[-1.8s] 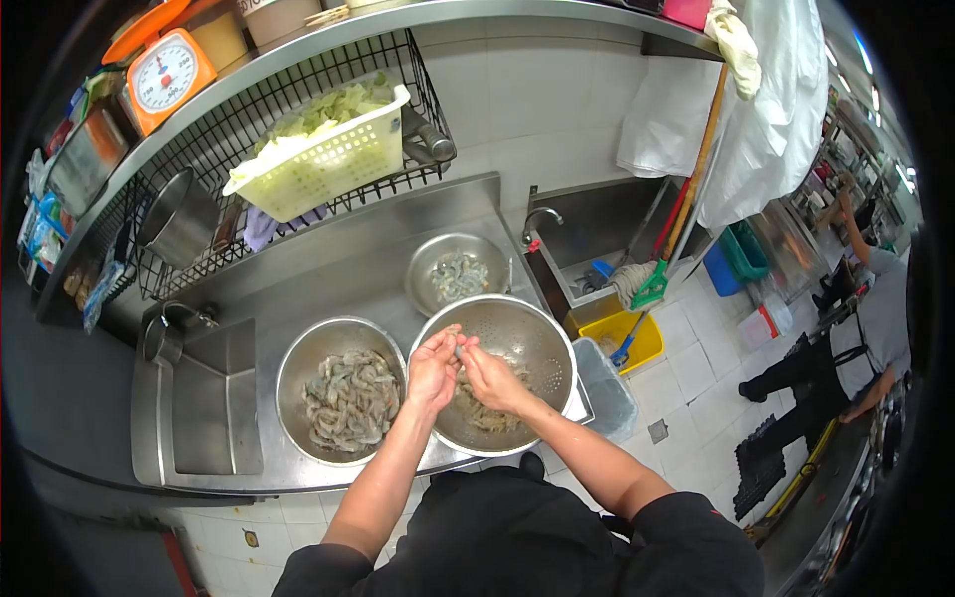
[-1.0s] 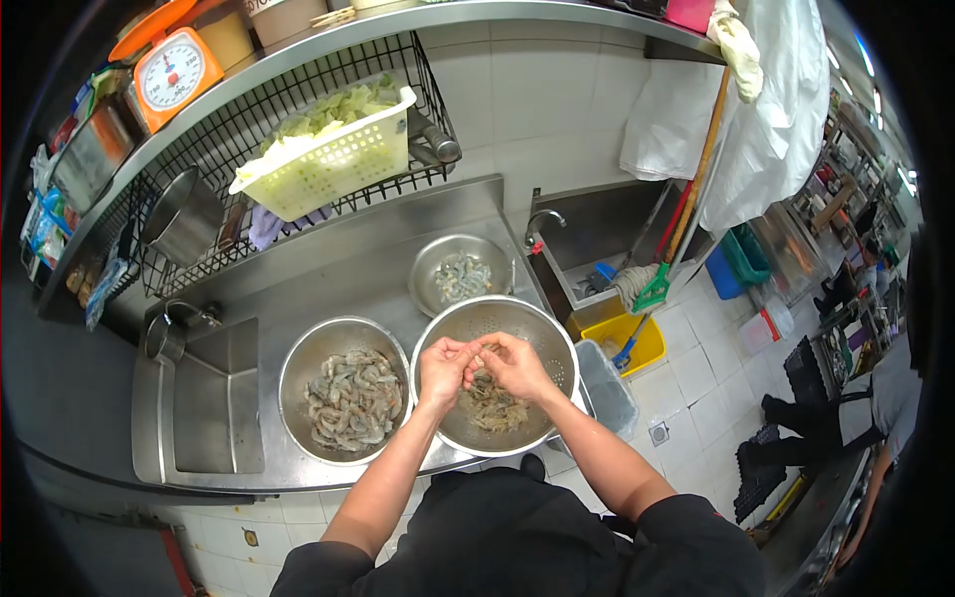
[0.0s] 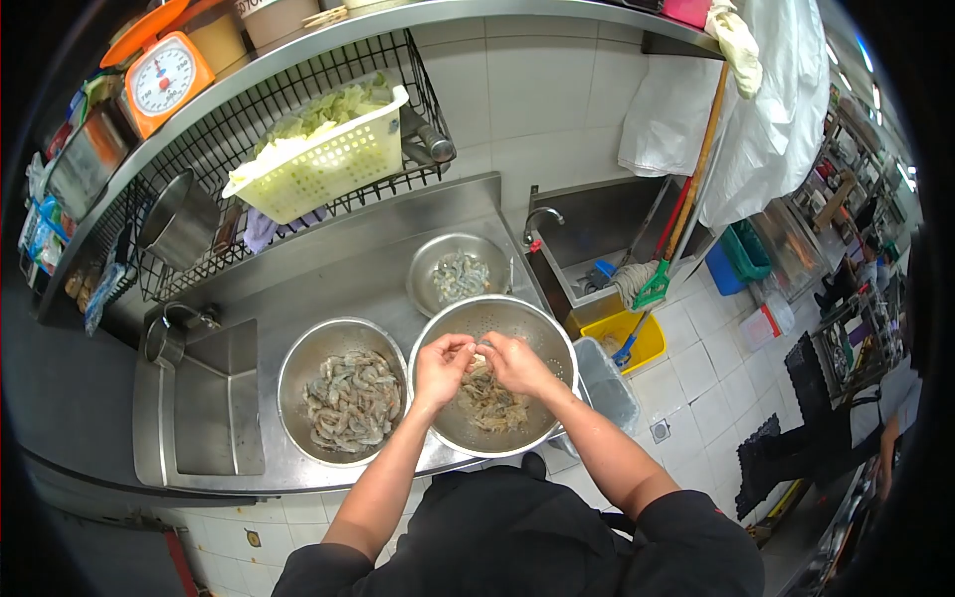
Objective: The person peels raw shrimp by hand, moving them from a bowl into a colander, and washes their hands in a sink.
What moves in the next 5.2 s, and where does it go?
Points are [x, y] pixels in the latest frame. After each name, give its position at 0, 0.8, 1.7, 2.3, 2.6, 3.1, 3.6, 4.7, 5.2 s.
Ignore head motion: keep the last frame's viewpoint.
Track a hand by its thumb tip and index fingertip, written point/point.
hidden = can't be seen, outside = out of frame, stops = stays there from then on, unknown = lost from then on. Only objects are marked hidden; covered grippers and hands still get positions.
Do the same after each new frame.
raw grey shrimp: [476, 354] [480, 364] [464, 358] [455, 349] [472, 359] [447, 274] hidden hidden hidden
left hand: [471, 342]/[472, 338] [468, 359]/[469, 352] [453, 349]/[451, 343] [446, 342]/[442, 337] [468, 350]/[465, 345] [440, 270]/[437, 273] [368, 342]/[371, 339] [192, 339]/[203, 337] [203, 320]/[211, 326]
right hand: [480, 345]/[484, 345] [477, 344]/[477, 354] [465, 345]/[460, 342] [480, 361]/[483, 346] [478, 353]/[476, 349] [505, 357]/[510, 350] [496, 366]/[484, 342] [203, 346]/[211, 351] [208, 355]/[210, 349]

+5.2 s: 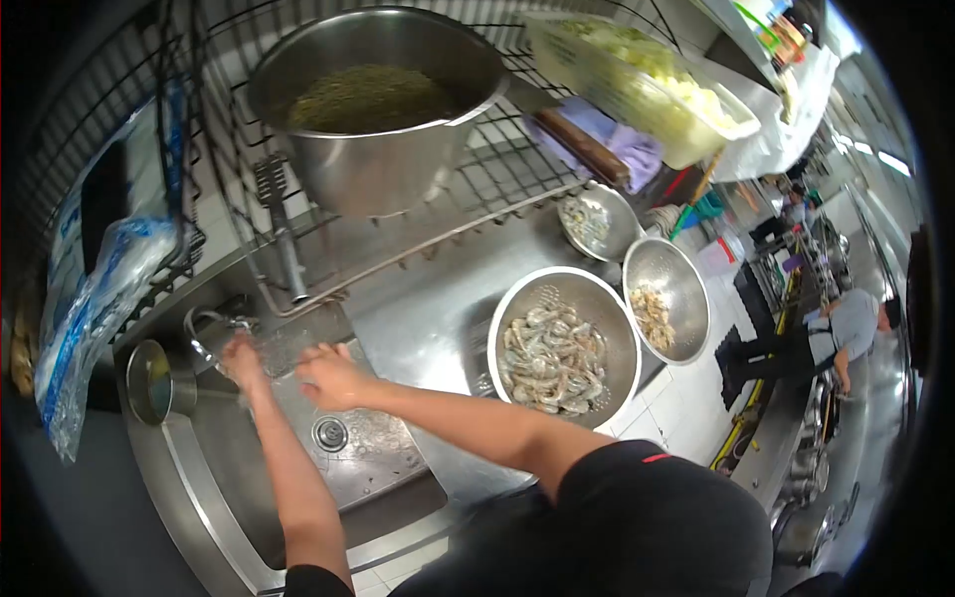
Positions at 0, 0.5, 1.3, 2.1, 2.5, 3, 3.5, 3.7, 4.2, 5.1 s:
raw grey shrimp: hidden [534, 317] [667, 297] [658, 285] [667, 282] [666, 284] [669, 285] [671, 289] [672, 293] [683, 297]
metal faucet handle: [243, 328] [270, 308] [300, 308] stops
left hand: [230, 326]/[240, 331] [283, 285]/[285, 292] [663, 268]/[663, 284] [653, 276]/[647, 272] [660, 278]/[658, 275] [653, 269]/[649, 267] [665, 287]/[661, 275] [666, 285]/[660, 277] [671, 292]/[666, 289] [687, 306]/[687, 293]
right hand: [305, 380]/[302, 369] [544, 326]/[540, 319] [676, 302]/[671, 296] [663, 299]/[661, 296] [673, 289]/[668, 292] [678, 291]/[675, 291] [680, 279]/[673, 275] [680, 284]/[676, 284] [676, 288]/[672, 289] [682, 295]/[681, 300]

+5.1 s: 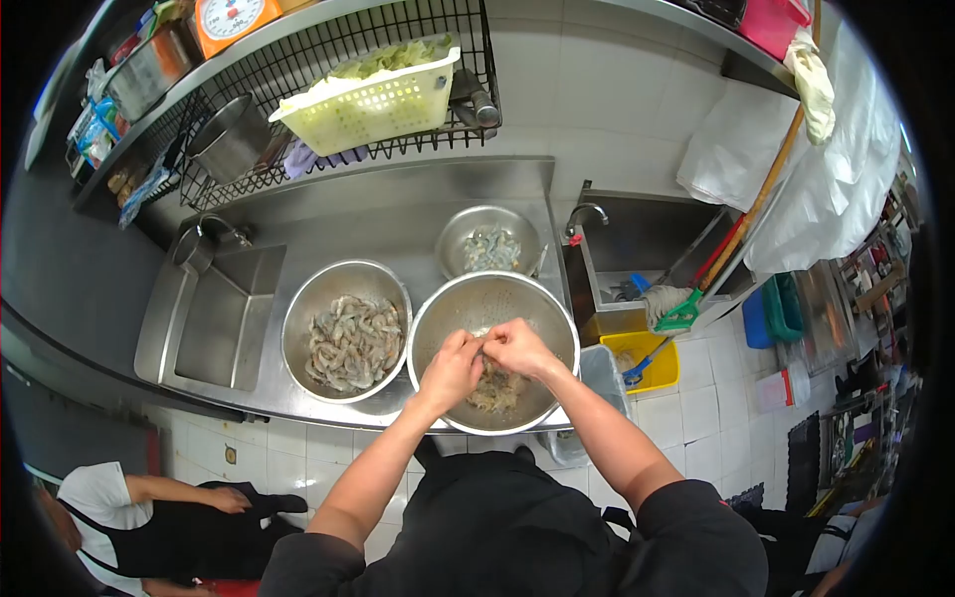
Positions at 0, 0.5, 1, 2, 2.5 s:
raw grey shrimp: [482, 343] [474, 352] [456, 352] hidden hidden
raw grey shrimp: hidden hidden hidden [397, 313] [468, 323]
left hand: [477, 355]/[482, 339] [469, 350]/[471, 343] [455, 342]/[456, 348] [389, 297]/[390, 288] [469, 301]/[463, 310]
right hand: [488, 342]/[486, 350] [480, 353]/[474, 355] [454, 357]/[459, 329] [406, 328]/[410, 307] [469, 337]/[473, 332]

